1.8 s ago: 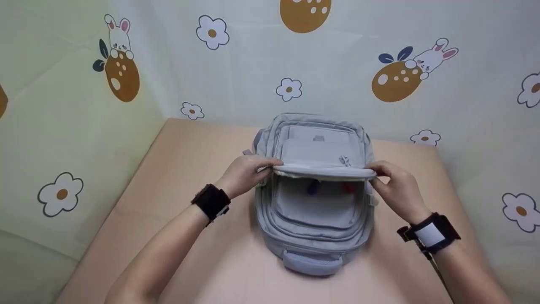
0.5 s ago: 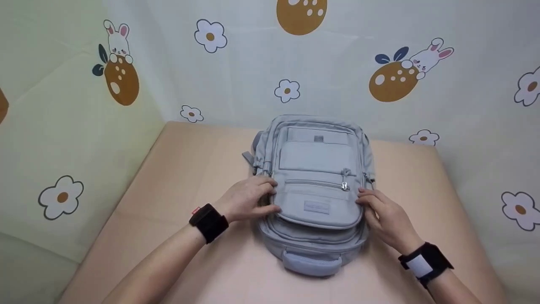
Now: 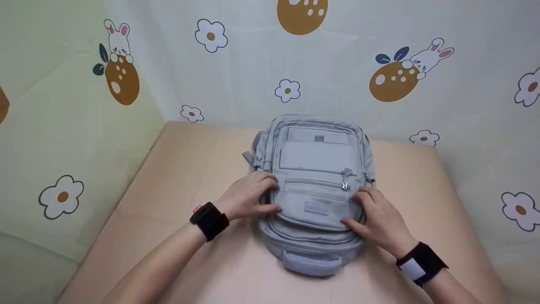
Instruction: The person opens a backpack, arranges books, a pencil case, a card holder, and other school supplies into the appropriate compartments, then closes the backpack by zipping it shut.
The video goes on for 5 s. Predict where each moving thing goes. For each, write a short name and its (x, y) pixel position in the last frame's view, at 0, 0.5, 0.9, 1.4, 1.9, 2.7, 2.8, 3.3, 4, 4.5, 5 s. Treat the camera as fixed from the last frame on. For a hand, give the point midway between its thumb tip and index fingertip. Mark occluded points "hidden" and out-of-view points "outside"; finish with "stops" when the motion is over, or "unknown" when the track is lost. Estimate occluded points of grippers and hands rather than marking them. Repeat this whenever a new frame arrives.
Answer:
left hand: (275, 197) (265, 173) (266, 173) (264, 177) (264, 192) (262, 193) (262, 193) (265, 206) (272, 223) (272, 223) (292, 231)
right hand: (346, 212) (313, 194) (288, 198) (288, 201) (288, 202) (323, 209) (323, 209) (322, 209) (331, 209) (342, 214) (341, 215)

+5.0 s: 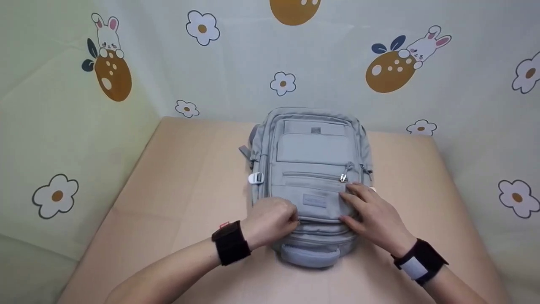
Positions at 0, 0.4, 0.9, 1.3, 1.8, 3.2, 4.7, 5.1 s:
left hand: (289, 224) (298, 225) (295, 225) (309, 227) (322, 230) (292, 213) (342, 219) (336, 215)
right hand: (338, 207) (343, 206) (353, 203) (352, 204) (351, 204) (330, 231) (363, 220) (362, 220)

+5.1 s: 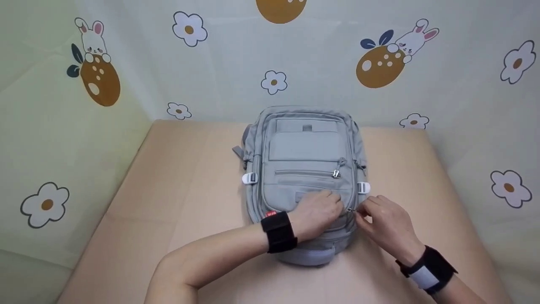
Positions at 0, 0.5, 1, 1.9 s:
right hand: (356, 216) (361, 191) (357, 188) unknown

